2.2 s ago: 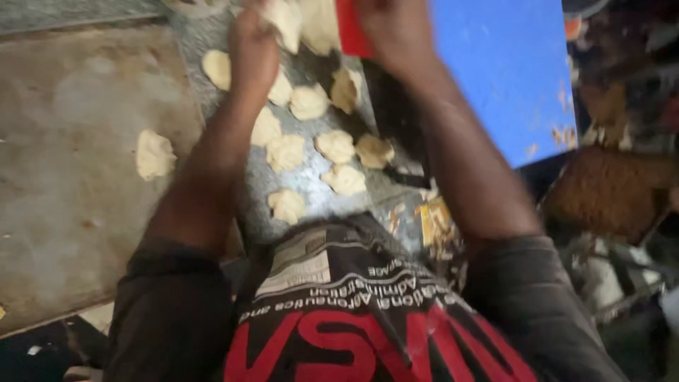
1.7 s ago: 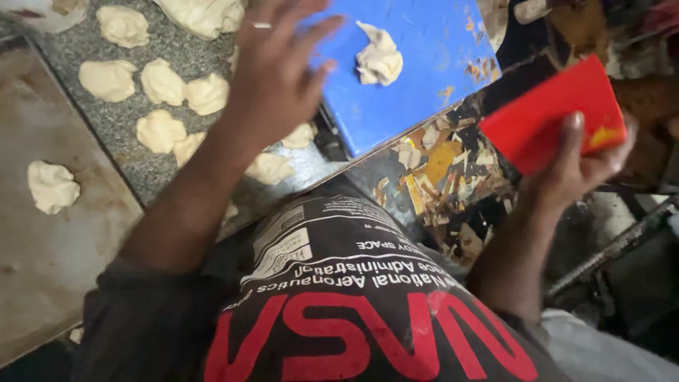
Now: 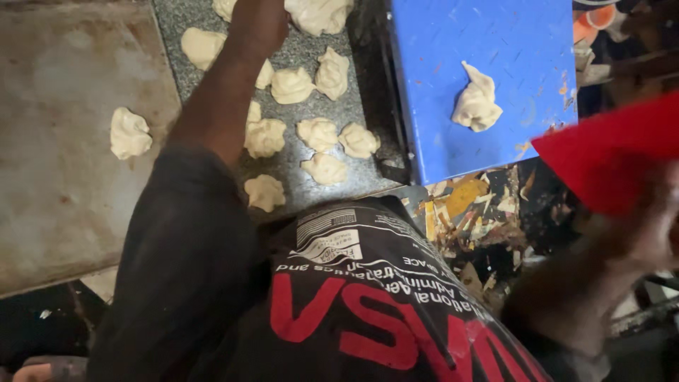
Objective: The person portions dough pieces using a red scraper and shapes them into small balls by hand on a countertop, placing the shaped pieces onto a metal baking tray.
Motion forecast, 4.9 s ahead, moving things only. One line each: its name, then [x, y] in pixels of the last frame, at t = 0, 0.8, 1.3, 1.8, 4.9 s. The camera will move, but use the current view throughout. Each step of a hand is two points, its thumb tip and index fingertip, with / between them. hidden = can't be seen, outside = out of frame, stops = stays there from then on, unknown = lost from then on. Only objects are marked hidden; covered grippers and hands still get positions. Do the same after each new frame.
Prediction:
red plastic scraper: [613, 154] [540, 103] [306, 7] [588, 102] [489, 142]
right hand: [655, 172]/outside [556, 102]/[593, 99] outside [595, 98]/[589, 89] [510, 156]/[554, 148]

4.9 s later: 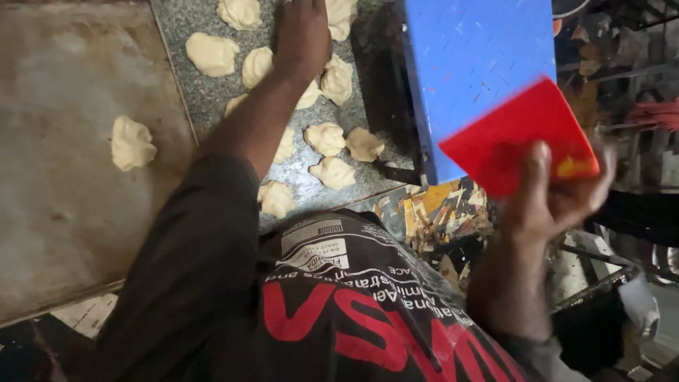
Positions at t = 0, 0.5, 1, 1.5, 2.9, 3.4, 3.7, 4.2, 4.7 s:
red plastic scraper: [517, 138] outside [484, 36] [620, 227] [617, 211] [387, 72] [298, 19] [619, 173] [592, 205]
triangular dough piece: hidden hidden outside [462, 109] stops
small dough scrap: hidden hidden hidden hidden hidden hidden [283, 25] [534, 105] hidden
left hand: [315, 29]/[316, 2] [298, 22]/[299, 7] [321, 8]/outside [360, 84]/[372, 88] unknown
right hand: [537, 151]/[580, 142] [310, 17]/[316, 10] [526, 19]/[528, 18] [655, 239]/[654, 234] [655, 220]/[661, 201] unknown

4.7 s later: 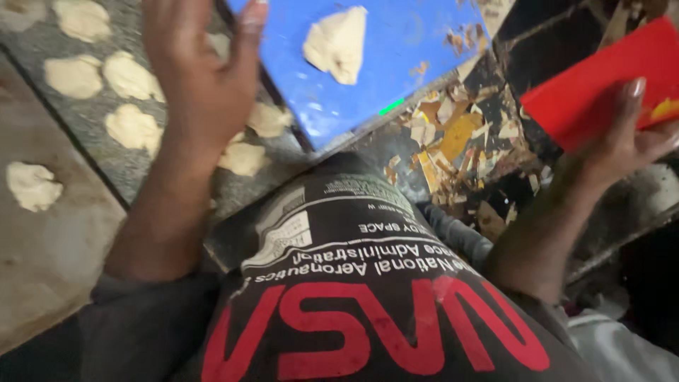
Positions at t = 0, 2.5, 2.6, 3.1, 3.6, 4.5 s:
red plastic scraper: [605, 87] outside outside [596, 79] [441, 4] hidden
triangular dough piece: [337, 44] [337, 44] [337, 44] [337, 44] [143, 144] [43, 286]
left hand: [255, 14]/outside outside outside [361, 97]/[347, 49] [102, 125]/[118, 95] [22, 286]/[28, 274]
right hand: [637, 86]/[670, 80] outside outside [632, 73]/[666, 73] outside [275, 121]/[275, 112]

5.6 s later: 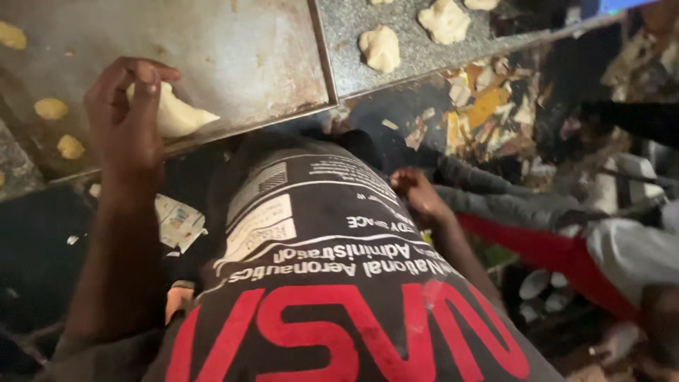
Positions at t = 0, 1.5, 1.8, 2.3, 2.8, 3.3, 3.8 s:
triangular dough piece: [175, 112] [239, 119] [204, 125] [198, 109] [194, 120] [161, 135] [133, 142]
round dough lump: [380, 48] hidden [337, 11] [363, 23] [385, 33] [380, 57] [383, 5]
left hand: [153, 75]/[174, 85] [227, 83]/[229, 93] [180, 97]/[191, 107] [179, 76]/[185, 89] [176, 80]/[180, 95] [146, 100]/[156, 106] [116, 106]/[130, 112]
right hand: [396, 180]/[392, 180] outside [323, 29]/outside outside [374, 28]/[385, 16] [370, 53]/[377, 40] [368, 11]/outside

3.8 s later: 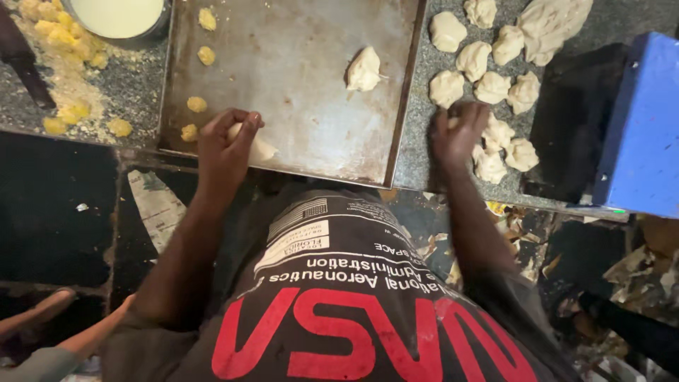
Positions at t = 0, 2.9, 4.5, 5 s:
triangular dough piece: [253, 143] [285, 155] [315, 135] [304, 150]
round dough lump: [521, 155] [521, 155] hidden outside
left hand: [255, 115]/[257, 123] [281, 125]/[281, 136] [315, 112]/[314, 119] [306, 125]/[298, 134]

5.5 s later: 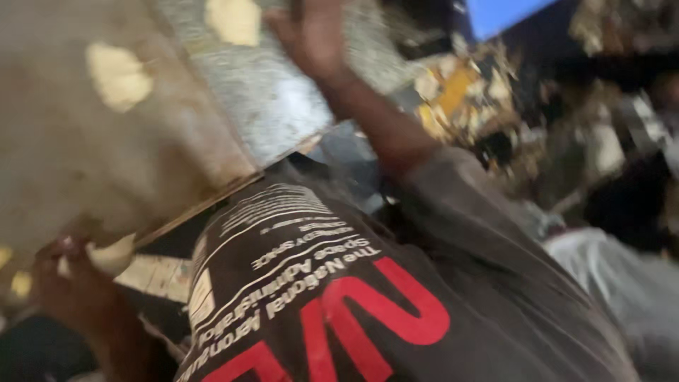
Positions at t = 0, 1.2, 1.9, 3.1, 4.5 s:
triangular dough piece: [106, 257] [116, 232] [107, 233] [99, 249] [95, 236]
oblong dough lump: hidden hidden [279, 75] [293, 53] hidden
left hand: [78, 247]/[87, 247] [90, 215]/[100, 219] [84, 210]/[101, 209] [66, 227]/[80, 230] [61, 209]/[77, 215]

